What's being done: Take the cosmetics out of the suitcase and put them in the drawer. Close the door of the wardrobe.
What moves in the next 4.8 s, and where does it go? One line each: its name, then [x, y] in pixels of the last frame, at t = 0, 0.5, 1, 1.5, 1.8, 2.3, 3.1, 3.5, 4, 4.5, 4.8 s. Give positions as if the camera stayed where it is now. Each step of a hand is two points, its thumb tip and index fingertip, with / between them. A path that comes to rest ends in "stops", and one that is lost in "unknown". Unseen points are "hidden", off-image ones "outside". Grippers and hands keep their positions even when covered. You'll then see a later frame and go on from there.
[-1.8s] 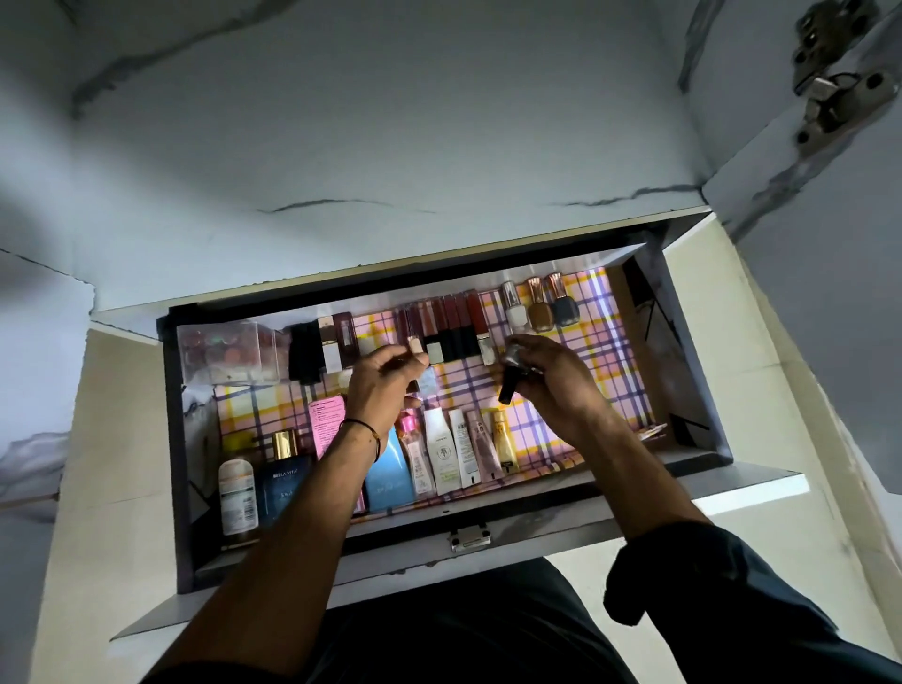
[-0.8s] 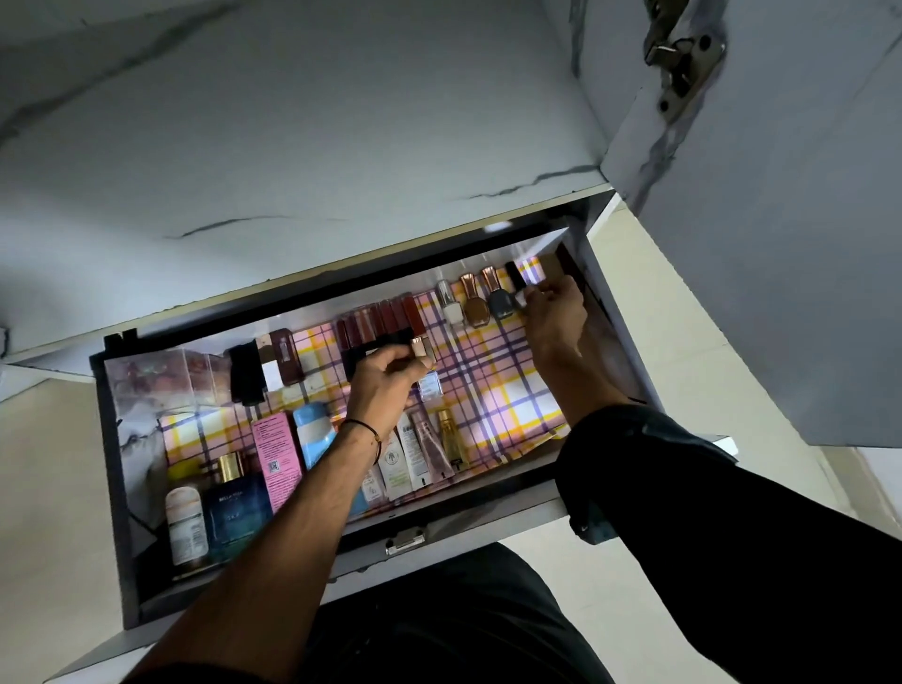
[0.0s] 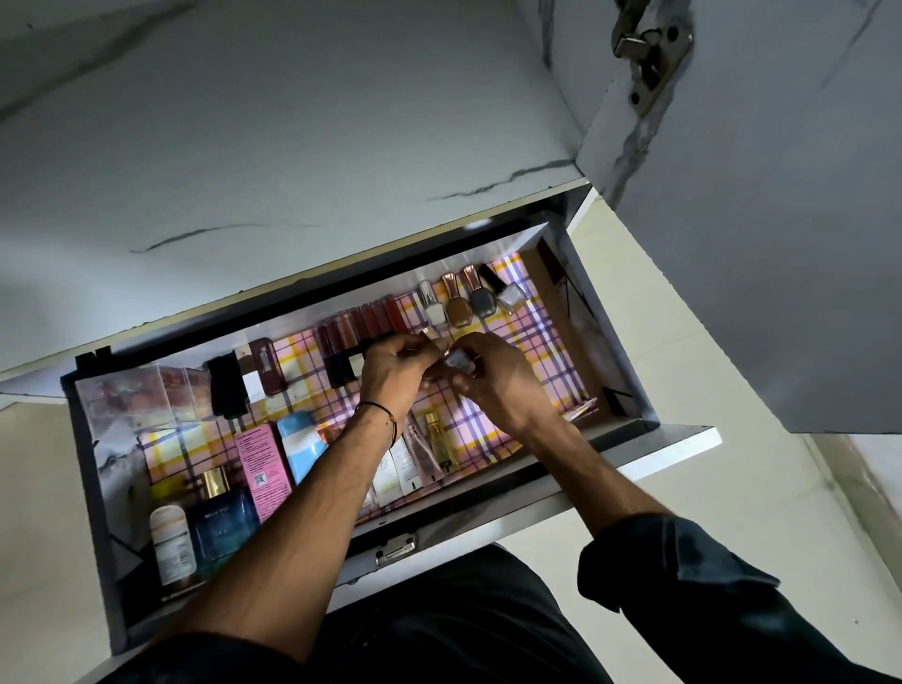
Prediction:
pale blue nail polish with rose-gold cap: [451, 355] [525, 277] [522, 278] [511, 285] [511, 285] [511, 285] [511, 285] hidden hidden hidden hidden
white drawer with plaid liner: [366, 427] [366, 427] [366, 427] [366, 427] [366, 427] [366, 427] [336, 382] [325, 304] [328, 294] [325, 308] [325, 308]
left hand: [444, 341]/[442, 344] [407, 359]/[413, 349] [400, 358]/[408, 349] [391, 371]/[396, 357] [355, 396]/[366, 383] [237, 626]/[252, 604] [261, 507]/[236, 465] [225, 333]/[150, 253] [222, 314]/[174, 243] [361, 380]/[389, 364] outside
right hand: [448, 370]/[453, 357] [527, 279]/[535, 266] [522, 290]/[532, 274] [522, 310]/[545, 288] [492, 344]/[499, 316] [365, 548]/[364, 519] [395, 454]/[396, 393] [335, 294]/[347, 223] [329, 268]/[347, 224] [570, 387]/[576, 330] unknown

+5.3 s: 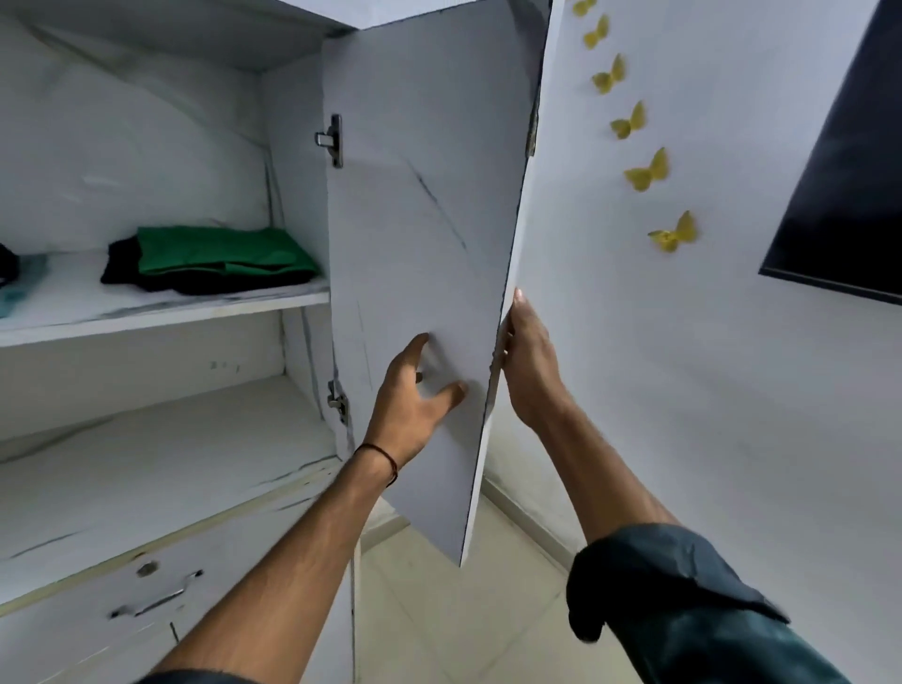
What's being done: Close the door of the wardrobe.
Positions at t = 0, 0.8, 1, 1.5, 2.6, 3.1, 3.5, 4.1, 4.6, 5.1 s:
marble-pattern wardrobe door with two thick veins: [430, 268] [256, 249] [256, 249] [244, 248] [28, 482] [28, 482] [230, 248] [220, 244] [223, 240] [234, 231]
left hand: [468, 381]/[431, 331] [114, 369]/[107, 401] [108, 372]/[107, 397] [98, 376]/[93, 402] unknown
right hand: [515, 293]/[479, 316] [95, 287]/[124, 311] [96, 278]/[114, 301] [85, 278]/[99, 283] unknown

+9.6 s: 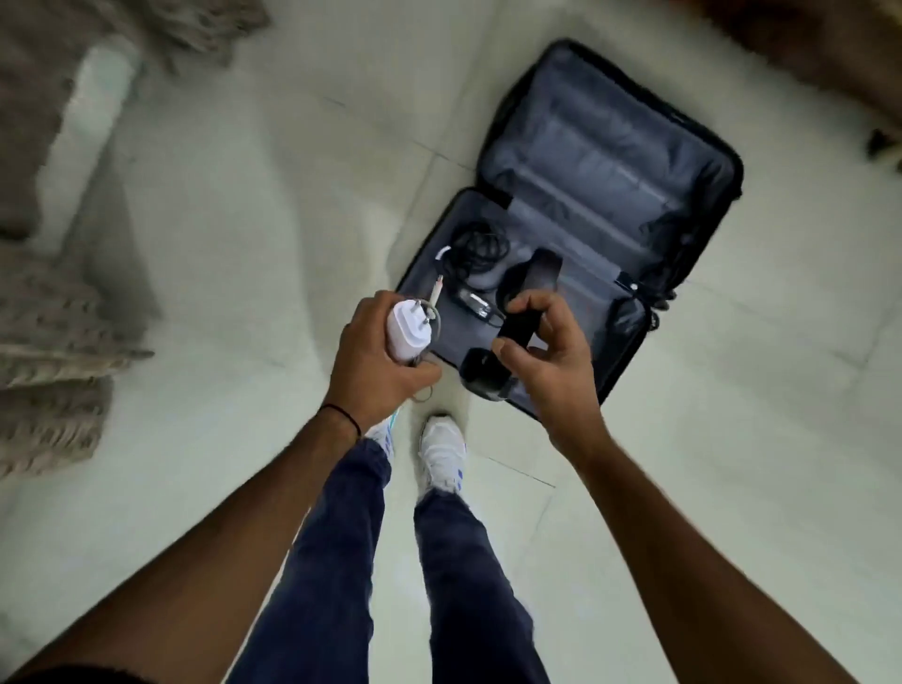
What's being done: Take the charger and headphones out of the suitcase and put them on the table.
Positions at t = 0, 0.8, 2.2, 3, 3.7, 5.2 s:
black headphones: [514, 324] hidden hidden outside outside outside

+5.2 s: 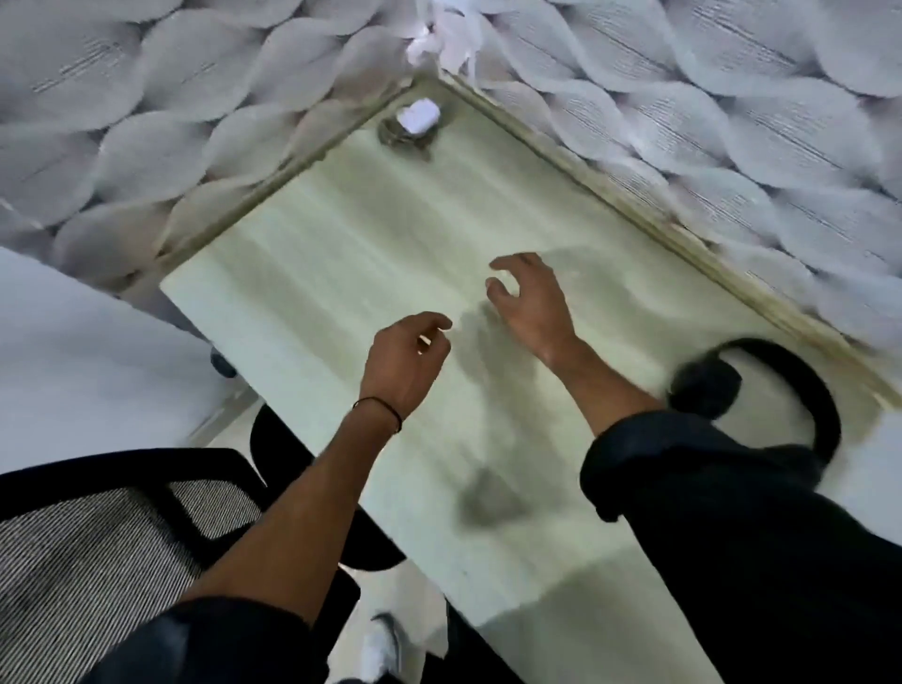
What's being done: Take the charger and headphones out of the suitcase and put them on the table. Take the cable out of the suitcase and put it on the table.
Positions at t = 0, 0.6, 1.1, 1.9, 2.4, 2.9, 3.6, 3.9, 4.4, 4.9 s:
left hand: [439, 336]/[452, 329] outside outside outside outside outside outside outside outside outside
right hand: [491, 283]/[489, 272] outside unknown

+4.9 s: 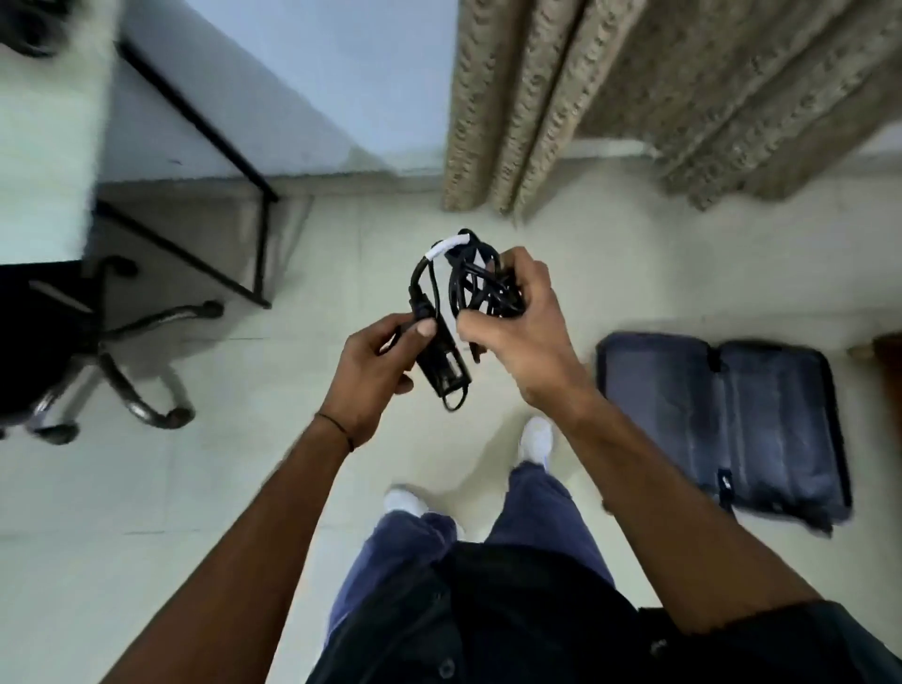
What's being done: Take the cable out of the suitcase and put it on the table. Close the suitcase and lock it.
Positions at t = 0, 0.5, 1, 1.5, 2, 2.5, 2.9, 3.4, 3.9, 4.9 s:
black laptop power cable with adapter: [459, 303] outside outside outside outside outside outside outside outside hidden
left hand: [428, 327]/[437, 332] outside outside outside outside outside outside outside outside/[15, 179] [674, 383]/[672, 407]
right hand: [457, 325]/[482, 293] outside outside outside outside outside outside outside [51, 202]/[49, 193] [753, 533]/[747, 513]

